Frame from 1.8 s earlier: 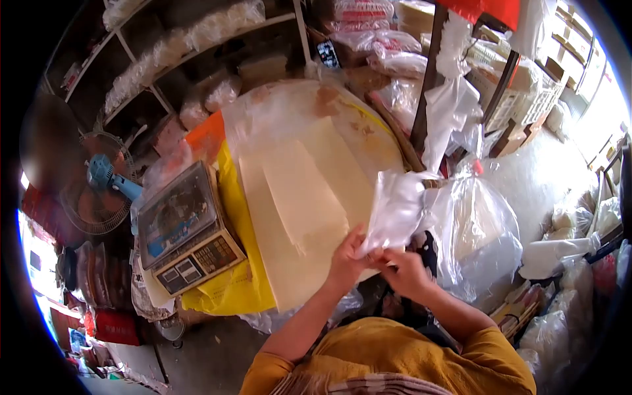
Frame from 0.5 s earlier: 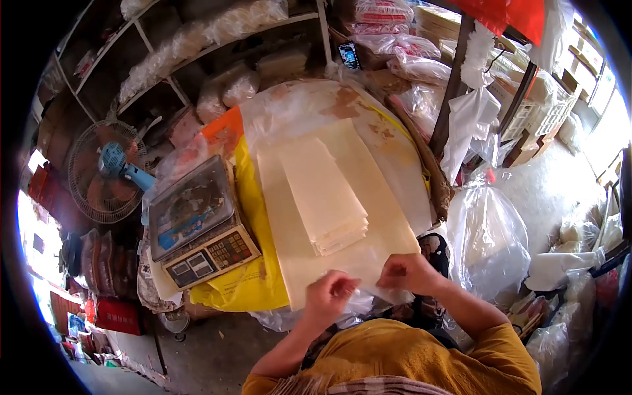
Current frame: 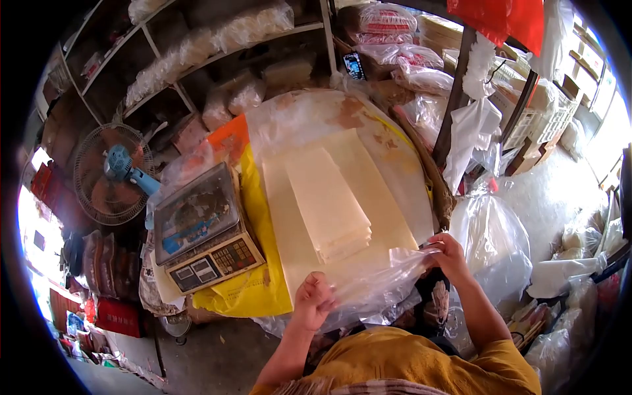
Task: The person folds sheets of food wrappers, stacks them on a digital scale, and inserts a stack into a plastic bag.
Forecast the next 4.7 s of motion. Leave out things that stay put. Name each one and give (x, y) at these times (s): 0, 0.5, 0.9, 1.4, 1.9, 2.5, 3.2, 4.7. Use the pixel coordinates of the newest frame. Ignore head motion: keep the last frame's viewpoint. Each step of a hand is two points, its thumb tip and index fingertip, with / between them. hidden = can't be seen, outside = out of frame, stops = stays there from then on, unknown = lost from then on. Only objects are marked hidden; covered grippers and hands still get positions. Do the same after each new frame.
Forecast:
stack of folded pale yellow wrappers: (329, 203) (329, 203) (329, 203) (329, 203) (329, 203) (329, 203) (329, 203) (358, 231)
clear plastic bag: (377, 281) (372, 272) (362, 276) (364, 274) (364, 271) (362, 271) (363, 310) (375, 259)
right hand: (432, 251)/(428, 244) (426, 239)/(427, 224) (387, 271)/(385, 256) (376, 281)/(372, 269) (373, 284)/(368, 272) (365, 294)/(361, 278) (397, 318)/(392, 314) (380, 265)/(379, 242)

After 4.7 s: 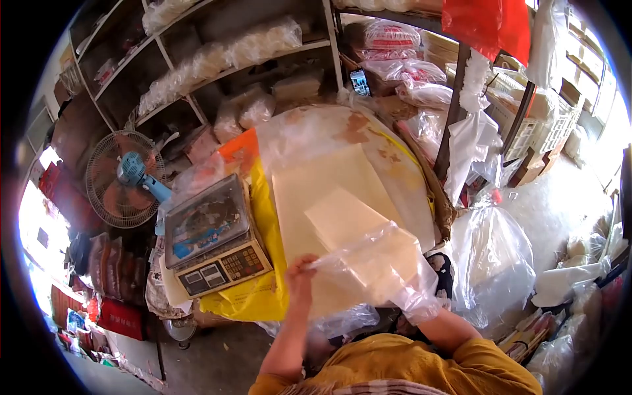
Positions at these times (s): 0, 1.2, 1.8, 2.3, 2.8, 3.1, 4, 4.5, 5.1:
stack of folded pale yellow wrappers: (360, 240) (351, 256) (333, 212) stops
clear plastic bag: (377, 267) (354, 258) (337, 222) stops
left hand: (315, 270)/(315, 258) (335, 236)/(333, 232) (325, 271)/(331, 255) (357, 290)/(359, 278) (348, 290)/(352, 287) (352, 292)/(355, 286) (347, 276)/(347, 265) (346, 275)/(342, 273) (328, 275)/(324, 265)
right hand: (381, 272)/(381, 250) (369, 226)/(369, 220) (382, 284)/(384, 280) (360, 289)/(355, 282) (351, 270)/(354, 261) (360, 302)/(366, 296) (351, 280)/(348, 270) (356, 275)/(354, 268) (415, 230)/(412, 225)

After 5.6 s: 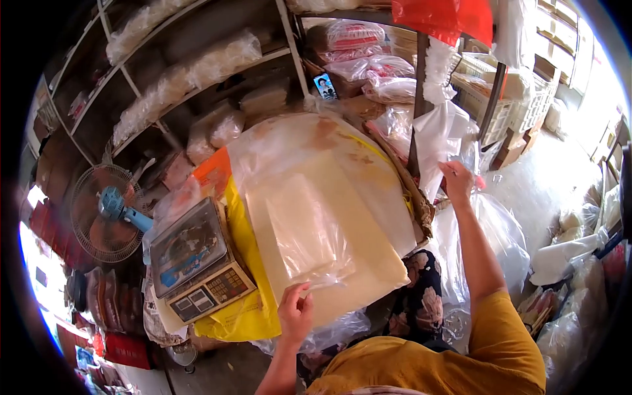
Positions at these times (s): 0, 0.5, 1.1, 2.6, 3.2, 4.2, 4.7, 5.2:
stack of folded pale yellow wrappers: (307, 228) (307, 228) (307, 228) (307, 228) (307, 228) (302, 232) (317, 261) (287, 220)
clear plastic bag: (311, 235) (308, 233) (308, 233) (308, 233) (308, 233) (302, 232) (317, 263) (288, 222)
clear plastic bag: (439, 143) (400, 232) (342, 298) (312, 305) (316, 244) (299, 226) (323, 276) (297, 227)
left hand: (310, 296)/(307, 286) (361, 302)/(357, 280) (316, 307)/(302, 280) (342, 328)/(332, 295) (288, 272)/(294, 271) (281, 248)/(285, 244) (269, 213)/(271, 205) (278, 266)/(284, 256)
right hand: (442, 165)/(445, 166) (384, 283)/(381, 280) (360, 282)/(357, 259) (359, 338)/(364, 322) (353, 257)/(355, 259) (339, 242)/(343, 241) (327, 213)/(327, 214) (346, 285)/(341, 273)

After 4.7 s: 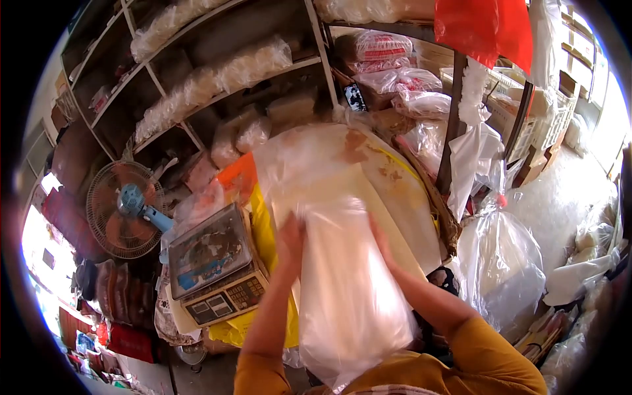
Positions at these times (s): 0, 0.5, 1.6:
stack of folded pale yellow wrappers: (346, 276) (326, 239) (326, 239)
clear plastic bag: (346, 278) (326, 240) (326, 240)
clear plastic bag: (350, 291) (330, 243) (332, 251)
left hand: (299, 226)/(302, 218) (310, 282)/(317, 273) (345, 312)/(351, 309)
right hand: (358, 229)/(357, 229) (372, 301)/(368, 289) (355, 312)/(360, 303)

